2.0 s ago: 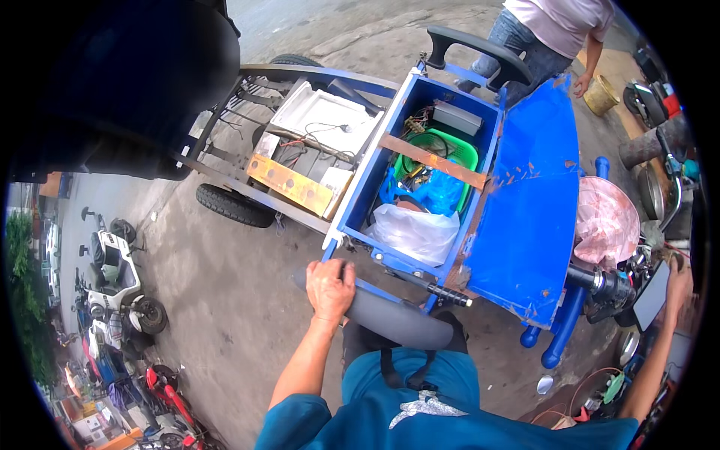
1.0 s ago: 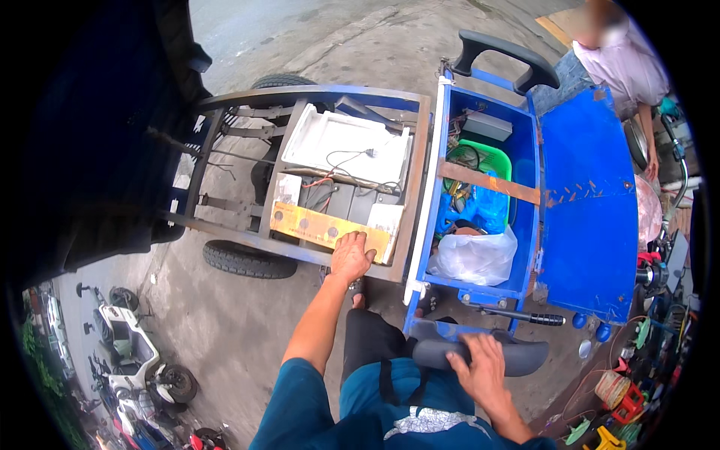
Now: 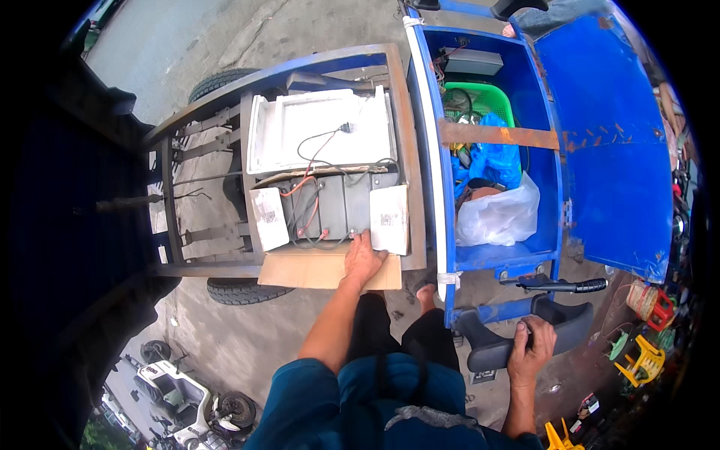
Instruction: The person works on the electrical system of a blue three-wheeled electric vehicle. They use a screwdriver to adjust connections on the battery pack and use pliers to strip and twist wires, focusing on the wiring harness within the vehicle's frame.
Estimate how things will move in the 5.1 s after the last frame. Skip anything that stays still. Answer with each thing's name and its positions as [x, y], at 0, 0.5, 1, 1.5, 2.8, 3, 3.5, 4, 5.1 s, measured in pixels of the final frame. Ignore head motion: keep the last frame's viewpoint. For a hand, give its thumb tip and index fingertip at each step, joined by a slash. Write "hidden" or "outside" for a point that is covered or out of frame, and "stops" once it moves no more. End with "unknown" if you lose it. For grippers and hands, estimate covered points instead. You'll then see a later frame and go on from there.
red and black cable with plug: [314, 152] [314, 152] [314, 152] [314, 152] [314, 152] [318, 154] [321, 147] [331, 154] hidden
long yellow cardboard flap: [330, 269] [328, 268] [327, 265] [324, 251] [330, 241] stops
small white cardboard flap: [389, 218] [420, 217] hidden hidden [395, 206] [395, 206] [395, 206] [395, 206] hidden
left hand: [382, 250]/[365, 231] [436, 275]/[431, 243] [406, 239]/[399, 229] [405, 213]/[388, 198] [355, 192]/[358, 195] [353, 179]/[347, 185] [346, 152]/[349, 157] [335, 208]/[334, 219] [485, 335]/[501, 307]
right hand: [524, 325]/[527, 320] [525, 327]/[528, 322] [526, 329]/[529, 323] [526, 328]/[528, 325] [528, 330]/[531, 324] [528, 329]/[531, 325] [527, 332]/[530, 328] [526, 327]/[531, 323] [376, 415]/[370, 415]

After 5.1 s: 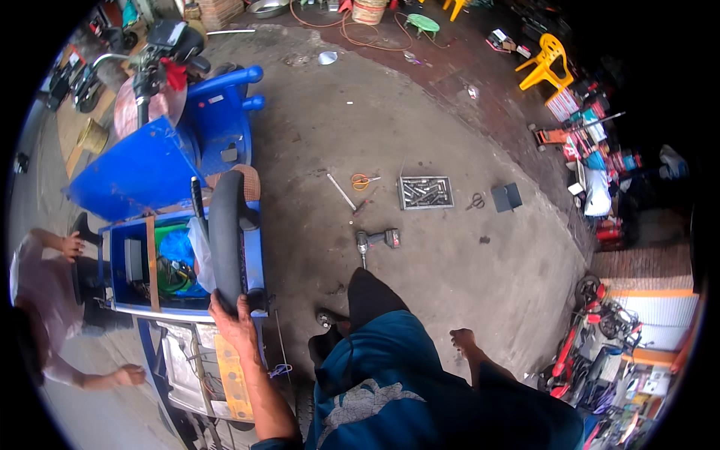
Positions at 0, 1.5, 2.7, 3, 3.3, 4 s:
orange-handled scissors: [363, 181] [363, 181] [324, 351] [341, 322] [324, 246] [314, 88]
black and red screwdriver: [363, 201] [363, 201] [417, 214] [458, 185] [440, 134] [342, 57]
left hand: [241, 298]/[214, 291] [359, 215]/[353, 206] [330, 360]/[321, 357] [359, 337]/[349, 336] [337, 253]/[326, 257] [314, 89]/[309, 90]
right hand: [450, 332]/[450, 338] [443, 261]/[449, 253] [418, 223]/[419, 224] [452, 185]/[456, 194] [438, 132]/[438, 140] [337, 61]/[331, 69]

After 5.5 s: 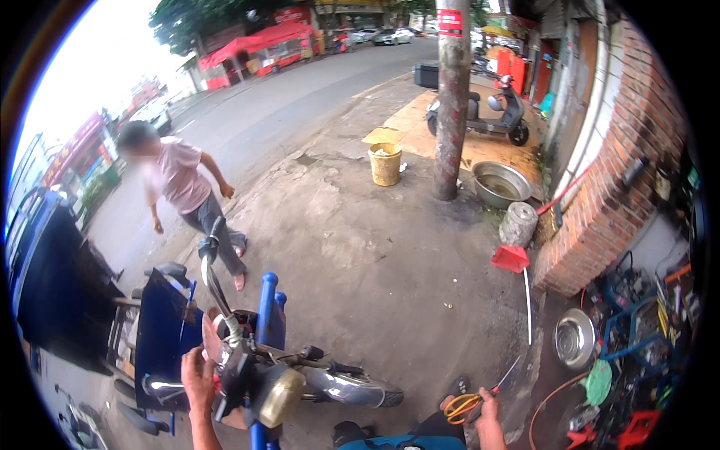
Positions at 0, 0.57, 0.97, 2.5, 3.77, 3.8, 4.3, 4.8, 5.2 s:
orange-handled scissors: [464, 406] [469, 305] [421, 231] [199, 210] [151, 275] [151, 277] [147, 320] [143, 327] [143, 327]
black and red screwdriver: [494, 390] [466, 279] [423, 217] [218, 205] [142, 297] [142, 297] [143, 300] [147, 326] [148, 345]
left hand: [214, 362]/[206, 349] [457, 313]/[458, 314] [431, 244]/[429, 245] [209, 211]/[209, 217] [161, 270]/[164, 277] [161, 273]/[164, 279] [158, 316]/[158, 322] [145, 317]/[148, 323] [146, 337]/[147, 344]
right hand: [483, 387]/[482, 388] [462, 287]/[460, 291] [417, 222]/[416, 228] [222, 202]/[217, 204] [142, 295]/[146, 295] [142, 295]/[145, 295] [143, 297]/[146, 298] [145, 327]/[150, 325] [147, 347]/[153, 348]

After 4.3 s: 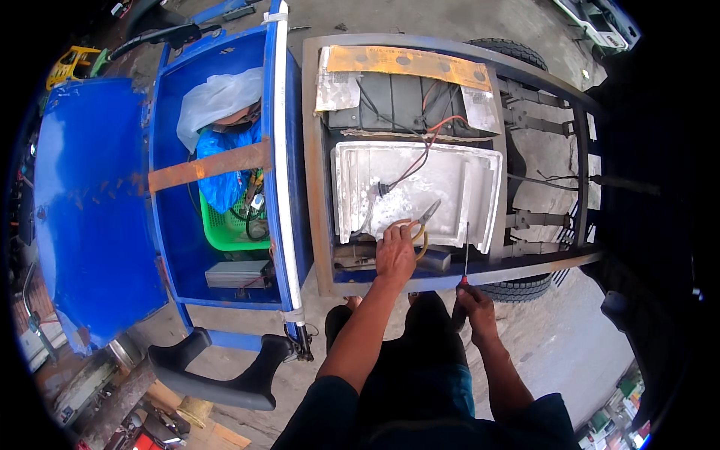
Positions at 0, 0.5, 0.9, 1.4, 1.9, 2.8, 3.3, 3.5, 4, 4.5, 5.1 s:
orange-handled scissors: [421, 227] [403, 198] stops
black and red screwdriver: [464, 285] [360, 207] [332, 147] [330, 134] [349, 100] [341, 97] [356, 101] [357, 101] [350, 102] [344, 107] [345, 106]
left hand: [409, 248]/[405, 232] [366, 237]/[344, 219] [331, 168]/[318, 149] [328, 143]/[321, 125] [351, 115]/[353, 102] [342, 86]/[337, 71] [353, 83]/[347, 67] [362, 80]/[355, 64] [357, 79]/[355, 60] [356, 87]/[361, 61] [356, 95]/[353, 67]
right hand: [460, 293]/[456, 292] [364, 203]/[356, 214] [335, 140]/[329, 147] [336, 138]/[335, 141] [333, 103]/[341, 105] [352, 126]/[359, 123] [355, 126]/[361, 123] [353, 124]/[360, 121] [349, 126]/[358, 122] stops

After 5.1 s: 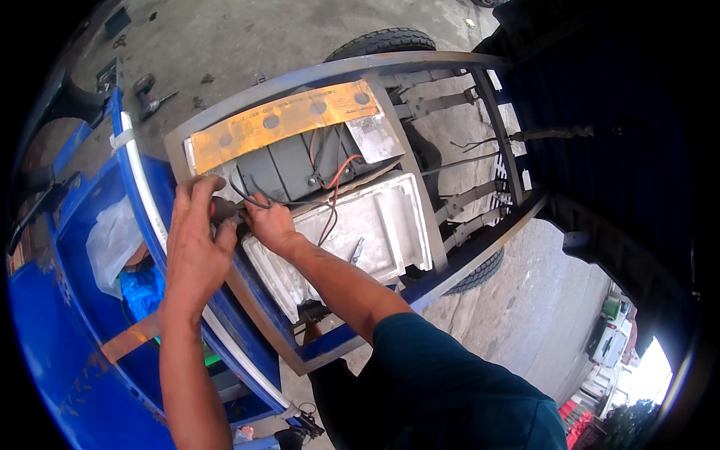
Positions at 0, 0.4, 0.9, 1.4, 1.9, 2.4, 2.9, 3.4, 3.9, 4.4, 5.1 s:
black and red screwdriver: [227, 209] [216, 216] [131, 269] [226, 358] [226, 369] [243, 359] [291, 334] [290, 335] [312, 348] [317, 328] [321, 293]
left hand: [229, 218]/[212, 185] [226, 215]/[209, 196] [180, 250]/[155, 250] [234, 384]/[216, 386] [246, 392]/[228, 392] [262, 390]/[248, 390] [306, 375]/[297, 359] [309, 372]/[299, 358] [324, 380]/[319, 359] [326, 353]/[315, 339] [318, 281]/[299, 267]
right hand: [245, 216]/[248, 207] [248, 212]/[253, 204] [252, 213]/[251, 205] [247, 214]/[252, 204] [251, 210]/[257, 203] [293, 227]/[293, 221] [300, 170]/[298, 165] [303, 170]/[301, 162] [332, 217]/[329, 210] [357, 236]/[363, 235] [368, 268]/[368, 267]

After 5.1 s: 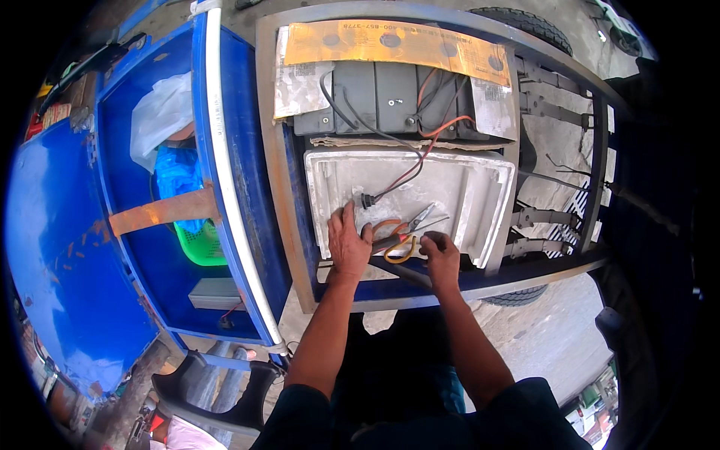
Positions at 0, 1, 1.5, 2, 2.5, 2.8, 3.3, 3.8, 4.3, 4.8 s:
red and black cable with plug: [414, 166] [422, 177] [405, 177] [407, 176] [410, 175] [409, 174] [410, 175] [386, 190] [425, 179] [428, 179]
left hand: [369, 227]/[356, 203] [369, 220]/[364, 201] [351, 223]/[352, 210] [343, 206]/[352, 204] [339, 201]/[351, 205] [340, 202]/[346, 203] [362, 158]/[350, 151] [362, 142]/[352, 142] [384, 270]/[381, 254] [385, 253]/[384, 239]
right hand: [425, 237]/[425, 236] [422, 244]/[417, 240] [377, 211]/[371, 199] [373, 198]/[371, 201] [373, 188]/[372, 198] [376, 186]/[372, 196] [403, 189]/[405, 187] [391, 129]/[393, 121] [470, 216]/[464, 199] [471, 194]/[457, 182]

